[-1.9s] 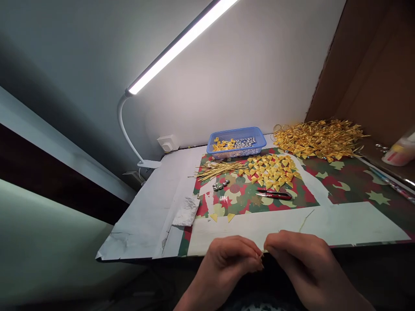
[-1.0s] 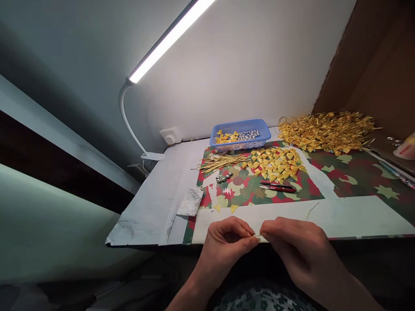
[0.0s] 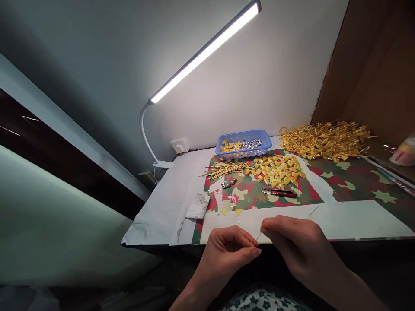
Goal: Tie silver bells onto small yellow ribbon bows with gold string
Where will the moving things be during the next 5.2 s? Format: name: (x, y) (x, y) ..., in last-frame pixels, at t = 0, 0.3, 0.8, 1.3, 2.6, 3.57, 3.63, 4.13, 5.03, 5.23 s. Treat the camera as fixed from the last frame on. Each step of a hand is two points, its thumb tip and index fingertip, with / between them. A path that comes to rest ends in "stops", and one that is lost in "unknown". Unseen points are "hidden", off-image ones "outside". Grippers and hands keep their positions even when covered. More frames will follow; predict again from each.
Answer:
gold string: (260, 235) (263, 235) (274, 240) (290, 240) (276, 237) (305, 216) (305, 216) (287, 230) (261, 247) (260, 252)
left hand: (263, 251)/(256, 256) (264, 246)/(252, 251) (269, 243)/(248, 247) (268, 245)/(244, 245) (241, 229)/(242, 249) (230, 234)/(254, 234) (234, 245)/(259, 246) (246, 273)/(252, 267) (235, 249)/(234, 257) (254, 252)/(254, 256)
right hand: (270, 231)/(267, 243) (275, 232)/(270, 242) (286, 239)/(286, 257) (310, 238)/(308, 251) (287, 236)/(287, 251) (310, 212)/(306, 220) (309, 214)/(305, 223) (295, 230)/(292, 236) (272, 247)/(272, 259) (271, 255)/(268, 267)

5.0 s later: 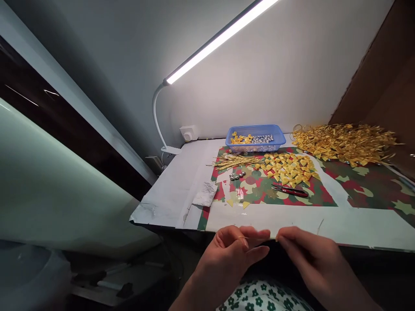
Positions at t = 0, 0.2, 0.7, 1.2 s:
left hand: (247, 238)/(244, 245) (265, 243)/(264, 247) (279, 260)/(275, 258) (267, 248)/(255, 246)
right hand: (282, 241)/(280, 253) (281, 249)/(277, 260) (282, 240)/(279, 251) (280, 239)/(273, 246)

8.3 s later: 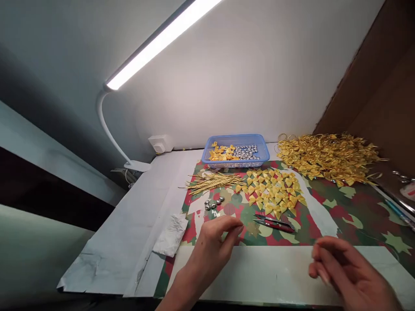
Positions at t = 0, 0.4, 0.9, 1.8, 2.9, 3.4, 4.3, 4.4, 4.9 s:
gold string: (314, 259) (361, 257) (368, 257) (320, 277) (319, 262) (310, 263) (315, 269) (317, 270) (324, 271)
small yellow ribbon bow: hidden (255, 197) (267, 225) (249, 278) (251, 252) (250, 259) (246, 264) (245, 262) (252, 267)
left hand: (239, 225)/(245, 232) (255, 200)/(257, 200) (260, 228)/(257, 218) (242, 282)/(244, 274) (248, 253)/(250, 246) (250, 258)/(252, 254) (245, 264)/(245, 256) (246, 265)/(244, 254) (249, 265)/(251, 259)
right hand: (315, 244)/(310, 244) (296, 234)/(288, 239) (304, 234)/(294, 224) (257, 269)/(249, 270) (270, 262)/(262, 263) (269, 273)/(258, 277) (271, 284)/(259, 281) (271, 282)/(260, 279) (269, 282)/(258, 275)

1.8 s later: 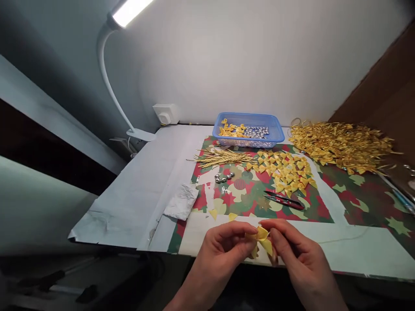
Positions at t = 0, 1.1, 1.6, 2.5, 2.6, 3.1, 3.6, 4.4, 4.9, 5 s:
gold string: (337, 239) (332, 229) (326, 229) (332, 233) (334, 233) (341, 234) (337, 235) stops
small yellow ribbon bow: (262, 239) (261, 219) (263, 224) (262, 227) (260, 225) (266, 229) (269, 234) (272, 244) stops
left hand: (256, 242)/(257, 236) (259, 220)/(259, 215) (264, 223)/(264, 220) (262, 227)/(260, 220) (262, 227)/(259, 219) (264, 228)/(265, 223) (266, 232)/(269, 230) (271, 235)/(276, 235) (270, 238)/(277, 240) (271, 239)/(278, 240)
right hand: (270, 233)/(260, 234) (279, 228)/(273, 229) (280, 236)/(272, 238) (283, 245)/(274, 242) (283, 244)/(274, 240) (281, 243)/(273, 236) (285, 243)/(276, 247) (284, 247)/(272, 244) (286, 249)/(272, 245) (287, 250)/(272, 245)

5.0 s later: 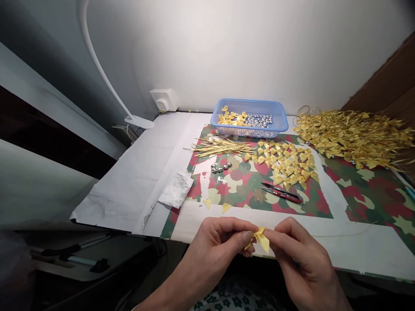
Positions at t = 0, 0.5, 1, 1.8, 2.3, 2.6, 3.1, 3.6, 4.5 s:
gold string: (331, 236) (330, 236) (330, 237) (330, 238) (307, 233) (297, 231) (285, 228) (284, 229) (267, 207)
small yellow ribbon bow: (259, 238) (261, 241) (262, 243) (252, 221) (252, 212) (266, 221) (264, 216) stops
left hand: (259, 233)/(267, 235) (261, 233)/(267, 238) (263, 235)/(267, 239) (256, 227)/(259, 228) (246, 214)/(249, 210) (255, 217)/(264, 226) (245, 164)/(253, 167) (233, 163)/(230, 157) (265, 201)/(262, 195)
right hand: (276, 244)/(260, 239) (275, 243)/(261, 243) (272, 243)/(258, 240) (264, 240)/(247, 236) unknown

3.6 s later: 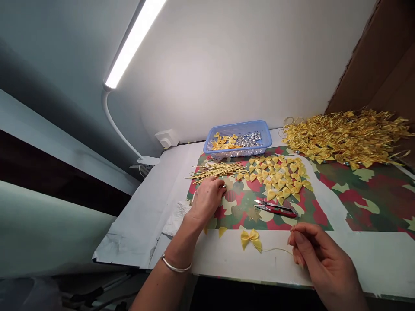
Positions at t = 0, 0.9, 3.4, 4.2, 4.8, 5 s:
gold string: (280, 250) (253, 229) hidden (261, 245) (264, 244) (264, 245)
small silver bell: hidden (243, 222) (255, 255) hidden hidden hidden
left hand: (228, 185)/(226, 179) (246, 224)/(244, 217) (246, 243)/(249, 247) (250, 241)/(252, 241) (247, 241)/(248, 245) (248, 240)/(247, 246)
right hand: (295, 231)/(290, 234) (260, 234)/(252, 234) unknown

